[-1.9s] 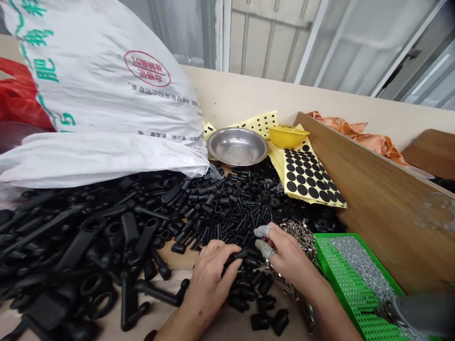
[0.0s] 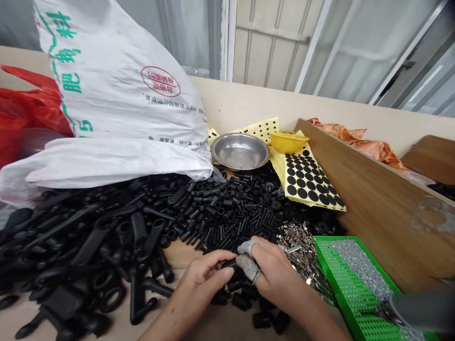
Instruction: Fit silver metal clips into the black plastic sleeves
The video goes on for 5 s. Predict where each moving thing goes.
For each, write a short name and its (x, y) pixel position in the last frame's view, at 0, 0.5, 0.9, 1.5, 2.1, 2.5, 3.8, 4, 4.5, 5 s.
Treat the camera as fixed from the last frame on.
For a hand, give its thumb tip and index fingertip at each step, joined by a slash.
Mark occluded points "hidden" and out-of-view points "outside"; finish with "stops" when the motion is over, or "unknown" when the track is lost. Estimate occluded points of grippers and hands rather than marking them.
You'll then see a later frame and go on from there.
black plastic sleeve: (232, 262) (237, 269) (239, 274) (244, 277) (243, 284) (240, 281) hidden hidden hidden hidden
black plastic sleeve: hidden hidden hidden hidden hidden hidden hidden hidden (236, 242) (238, 261)
left hand: (231, 270)/(238, 263) (236, 267)/(239, 263) (237, 277)/(246, 272) (243, 274)/(247, 277) (240, 287)/(252, 280) (241, 284)/(249, 282) (205, 224)/(216, 220) (209, 222)/(216, 220) (232, 249)/(237, 242) (239, 267)/(246, 263)
right hand: (253, 260)/(248, 267) (265, 283)/(252, 288) (260, 287)/(252, 295) (260, 291)/(255, 298) (260, 286)/(262, 302) (257, 297)/(250, 300) (259, 226)/(254, 227) (259, 225)/(254, 224) (263, 254)/(253, 254) (263, 272)/(253, 274)

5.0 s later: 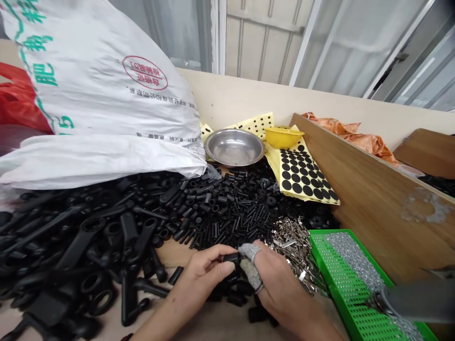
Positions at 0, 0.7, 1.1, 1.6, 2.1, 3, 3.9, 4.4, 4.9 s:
black plastic sleeve: (232, 259) (237, 281) (238, 285) (238, 289) (239, 294) (237, 300) hidden hidden hidden
left hand: (232, 264)/(240, 260) (237, 285)/(247, 276) (239, 289)/(246, 288) (235, 296)/(246, 284) (238, 300)/(249, 288) (239, 305)/(253, 297) (191, 262)/(198, 257) (189, 260)/(196, 254) (197, 244)/(201, 241)
right hand: (256, 268)/(246, 271) (261, 284)/(255, 294) (259, 301)/(251, 305) (260, 299)/(257, 314) (256, 298)/(261, 319) (265, 317)/(261, 323) (258, 258)/(251, 264) (242, 236)/(239, 232) (240, 225)/(242, 223)

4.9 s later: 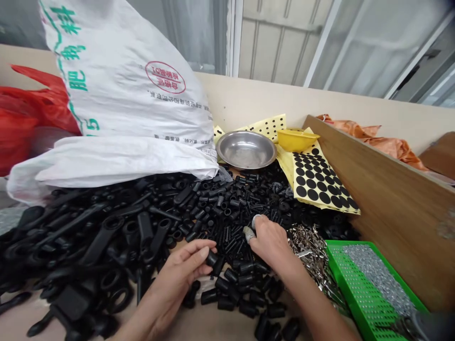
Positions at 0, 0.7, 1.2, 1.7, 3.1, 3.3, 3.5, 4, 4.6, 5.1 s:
black plastic sleeve: (211, 258) (231, 250) (236, 247) (244, 250) hidden (247, 271) (248, 269) hidden hidden hidden
left hand: (211, 248)/(215, 245) (233, 244)/(231, 245) (239, 246)/(237, 239) (245, 248)/(246, 246) unknown
right hand: (253, 230)/(255, 228) (262, 223)/(258, 224) (261, 237)/(257, 232) (250, 251)/(254, 246) unknown

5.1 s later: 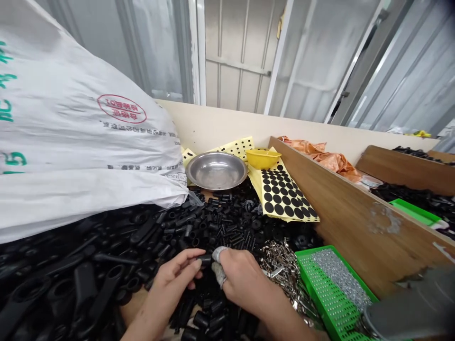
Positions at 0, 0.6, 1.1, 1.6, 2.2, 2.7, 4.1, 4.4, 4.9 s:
black plastic sleeve: (205, 260) (223, 287) (226, 308) (228, 316) (228, 318) (228, 320) (225, 333) (222, 335) outside
left hand: (202, 260)/(205, 254) (222, 286)/(225, 280) (224, 301)/(227, 297) (228, 310)/(230, 308) (227, 323)/(233, 311) (230, 323)/(233, 315) outside/(231, 325) outside/(228, 321) outside/(230, 339)
right hand: (232, 273)/(220, 269) (241, 289)/(233, 298) (251, 323)/(241, 332) (253, 336)/(242, 335) outside outside (240, 319)/outside (240, 324)/outside (241, 336)/outside

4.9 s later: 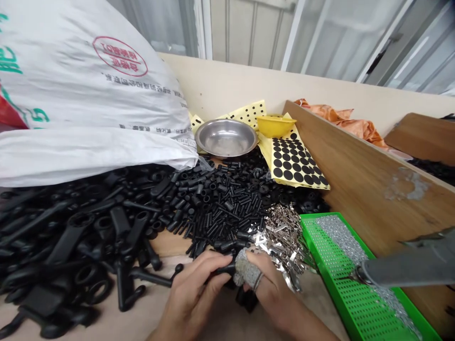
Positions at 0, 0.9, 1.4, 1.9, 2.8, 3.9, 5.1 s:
black plastic sleeve: (227, 270) (219, 249) hidden hidden hidden hidden hidden
black plastic sleeve: hidden hidden hidden (229, 204) (231, 238) (229, 256) (230, 259)
left hand: (224, 275)/(235, 264) (214, 255)/(219, 248) (222, 211)/(233, 213) (227, 202)/(232, 200) (231, 231)/(235, 233) (229, 250)/(233, 251) (229, 262)/(234, 254)
right hand: (244, 265)/(245, 284) (240, 213)/(235, 214) (248, 223)/(239, 220) (247, 212)/(239, 206) (253, 245)/(245, 255) (246, 267)/(242, 276) (246, 265)/(243, 277)

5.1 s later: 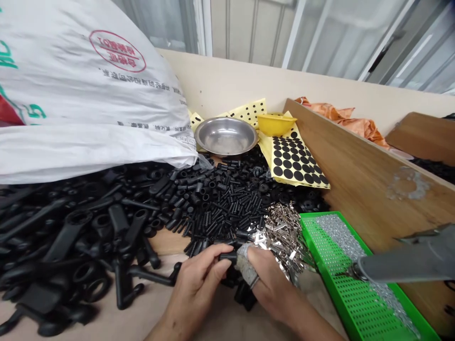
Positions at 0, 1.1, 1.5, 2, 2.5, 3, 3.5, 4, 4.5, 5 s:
black plastic sleeve: (229, 258) (225, 238) hidden hidden hidden hidden hidden hidden hidden hidden
black plastic sleeve: hidden hidden hidden (214, 217) (229, 235) (234, 244) (236, 248) (236, 254) (234, 258) (237, 258)
left hand: (227, 260)/(233, 253) (224, 239)/(230, 236) (191, 207)/(201, 201) (209, 213)/(213, 209) (228, 235)/(230, 231) (232, 242)/(235, 240) (233, 243)/(236, 242) (235, 250)/(238, 248) (234, 258)/(239, 253) (236, 253)/(238, 255)
right hand: (245, 263)/(241, 276) (246, 225)/(239, 224) (243, 220)/(235, 219) (237, 223)/(233, 223) (249, 239)/(240, 244) (257, 255)/(249, 262) (257, 259)/(250, 266) (252, 265)/(248, 275) (251, 277)/(243, 281) (253, 272)/(248, 277)

